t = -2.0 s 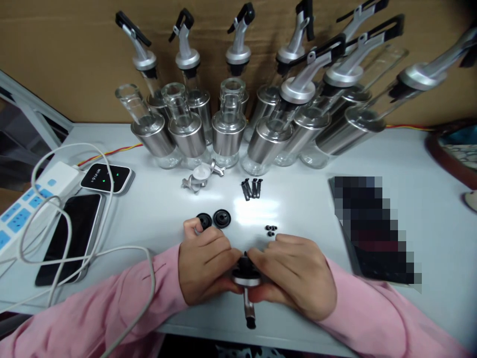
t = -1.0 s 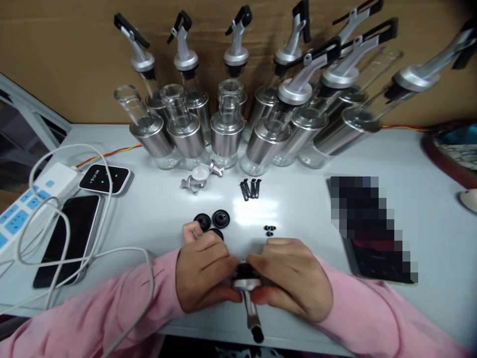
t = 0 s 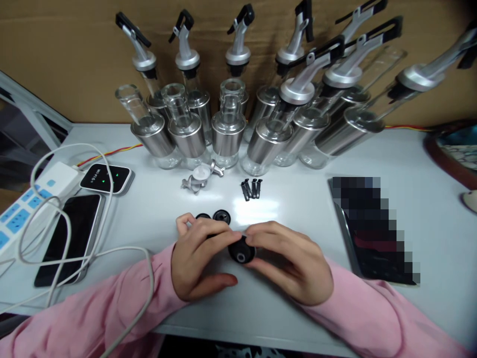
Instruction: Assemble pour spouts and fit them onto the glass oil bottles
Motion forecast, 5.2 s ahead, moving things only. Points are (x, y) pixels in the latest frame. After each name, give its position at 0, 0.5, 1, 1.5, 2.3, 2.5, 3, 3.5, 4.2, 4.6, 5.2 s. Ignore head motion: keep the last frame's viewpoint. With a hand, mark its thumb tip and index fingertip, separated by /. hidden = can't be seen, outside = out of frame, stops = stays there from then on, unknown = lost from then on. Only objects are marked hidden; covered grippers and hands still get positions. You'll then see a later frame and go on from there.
silver pour spout with black stopper: (241, 251) (238, 243) (224, 238) (226, 246) (241, 248) (244, 255) (245, 255) (243, 253) stops
black plastic spout lever: (244, 191) (244, 191) (244, 191) (242, 219) (261, 224) (257, 224) (253, 236) (249, 233) (254, 230) (249, 233) (251, 233)
left hand: (235, 278)/(238, 234) (237, 256)/(236, 238) (229, 252)/(231, 233) (233, 258)/(236, 242) (236, 263)/(244, 252) (243, 267)/(247, 256) (246, 267)/(249, 240) (238, 267)/(247, 258) stops
right hand: (251, 259)/(245, 248) (255, 257)/(243, 252) (248, 246)/(241, 229) (255, 229)/(242, 226) (263, 223)/(259, 225) (265, 227)/(264, 231) (261, 243)/(265, 250) (260, 246)/(260, 247) (252, 248)/(259, 247) (261, 246)/(258, 239) (258, 248)/(261, 241)

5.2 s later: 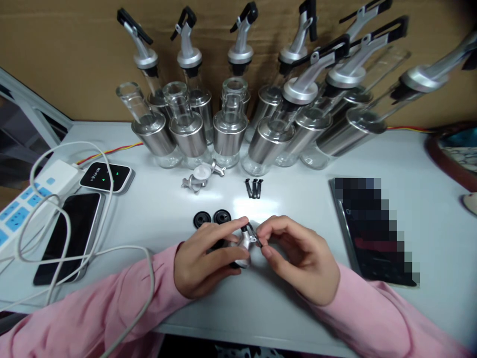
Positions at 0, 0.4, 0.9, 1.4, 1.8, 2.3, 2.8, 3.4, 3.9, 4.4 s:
silver pour spout with black stopper: (243, 251) (244, 264) (247, 273) (248, 275) (248, 280) (248, 275) (246, 274) (263, 266) (346, 201) (234, 121)
black plastic spout lever: (252, 234) (259, 250) (261, 260) (262, 263) (260, 260) (262, 259) (257, 254) (273, 246) (373, 179) (236, 115)
left hand: (238, 266)/(247, 257) (240, 281)/(246, 269) (247, 296)/(251, 280) (247, 299)/(250, 282) (248, 310)/(249, 282) (244, 295)/(247, 273) (248, 304)/(248, 278) (240, 307)/(218, 285) (229, 276)/(225, 285) (230, 278)/(211, 299)
right hand: (258, 248)/(261, 241) (266, 253)/(246, 248) (266, 277)/(247, 259) (265, 275)/(242, 256) (267, 282)/(243, 256) (260, 279)/(251, 262) (258, 274)/(240, 267) (271, 277)/(261, 259) unknown

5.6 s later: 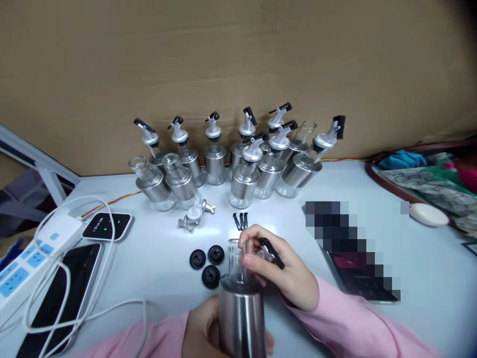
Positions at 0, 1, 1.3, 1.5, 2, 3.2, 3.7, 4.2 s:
silver pour spout with black stopper: (261, 261) (262, 220) (245, 225) (245, 228) (248, 232) (243, 247) (226, 194) (213, 156)
black plastic spout lever: (271, 252) (266, 205) (251, 210) (249, 216) (248, 215) (246, 229) (226, 181) (213, 147)
glass oil bottle with steel sleeve: (241, 310) (238, 311) (236, 310) (234, 312) (237, 313) (228, 323) (218, 235) (212, 187)
right hand: (242, 256)/(242, 246) (270, 220)/(265, 216) (247, 256)/(246, 215) (245, 256)/(243, 220) (247, 262)/(241, 229) (241, 275)/(235, 247) unknown

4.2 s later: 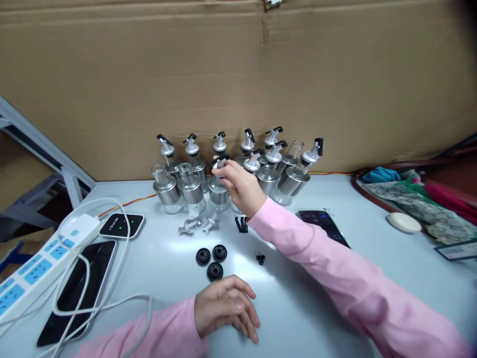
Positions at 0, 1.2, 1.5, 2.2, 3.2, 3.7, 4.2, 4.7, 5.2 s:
silver pour spout body: (210, 225) (211, 232) (211, 234) (236, 252) (234, 255) (237, 254) (238, 258) stops
left hand: (248, 302)/(252, 298) (248, 304)/(251, 300) (245, 297)/(250, 295) (242, 280)/(250, 278) (235, 269)/(239, 293) (236, 274)/(242, 292) (235, 272)/(238, 293) (239, 275)/(238, 295) (239, 275)/(238, 296)
right hand: (224, 177)/(210, 174) (217, 227)/(212, 222) (219, 233)/(214, 232) (238, 260)/(238, 268) (236, 264)/(238, 264) (239, 267)/(244, 265) (253, 262)/(251, 262) (263, 263)/(259, 255) (261, 258)/(261, 257)

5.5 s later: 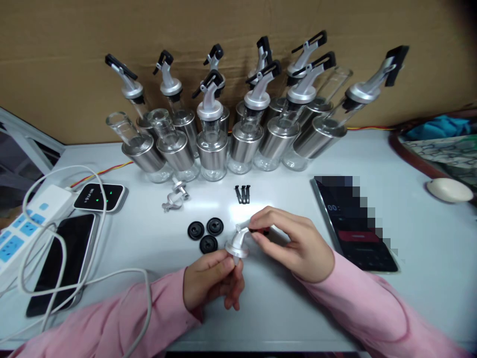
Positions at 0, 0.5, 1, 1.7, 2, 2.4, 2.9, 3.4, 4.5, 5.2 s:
silver pour spout body: (237, 246) (238, 246) (238, 246) (242, 254) (243, 255) (242, 256) (244, 258) (259, 263) (247, 263) (259, 259)
small black spout tip: (251, 230) (250, 228) (250, 228) (256, 238) (256, 238) (254, 239) (261, 244) (264, 239) (256, 248) (265, 235)
black ribbed rubber stopper: (215, 227) (215, 227) (215, 227) (215, 227) (215, 227) (215, 227) (215, 227) (216, 230) (223, 244) (229, 244)
left hand: (236, 258)/(235, 276) (235, 258)/(233, 278) (236, 258)/(234, 278) (239, 267)/(238, 287) (240, 269)/(239, 292) (240, 268)/(239, 291) (221, 292)/(228, 295) (213, 239)/(221, 233) (212, 254)/(218, 256) (216, 251)/(223, 250)
right hand: (257, 233)/(253, 236) (254, 231)/(250, 229) (255, 226)/(245, 219) (255, 236)/(241, 240) (255, 235)/(241, 241) (255, 234)/(238, 241) (263, 238)/(245, 247) (267, 231)/(249, 248) (257, 243)/(242, 250) (264, 229)/(249, 244)

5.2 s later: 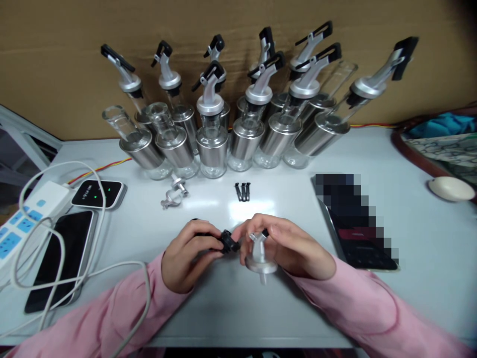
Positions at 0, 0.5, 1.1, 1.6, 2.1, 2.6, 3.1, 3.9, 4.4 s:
silver pour spout body: (259, 257) (259, 226) (244, 228) (236, 238) (235, 246) (232, 249) (232, 248) (227, 242) (224, 245)
small black spout tip: (265, 233) (273, 213) (267, 221) (260, 231) (255, 235) (252, 239) (247, 241) (223, 221) (221, 225)
black ribbed rubber stopper: (228, 242) (229, 248) (227, 248) (225, 246) (225, 256) (221, 257) (219, 255) (231, 260) (228, 263)
left hand: (215, 248)/(222, 248) (215, 252)/(217, 257) (212, 251)/(213, 257) (214, 251)/(218, 227) (218, 268)/(233, 237) (219, 264)/(229, 245) (209, 263)/(226, 236) (228, 267)/(222, 242) (221, 264)/(219, 247)
right hand: (265, 226)/(249, 242) (273, 208)/(255, 214) (269, 218)/(250, 218) (260, 226)/(244, 225) (257, 229)/(241, 232) (253, 233)/(238, 235) (248, 237)/(234, 235) (239, 267)/(232, 244) (238, 268)/(228, 246)

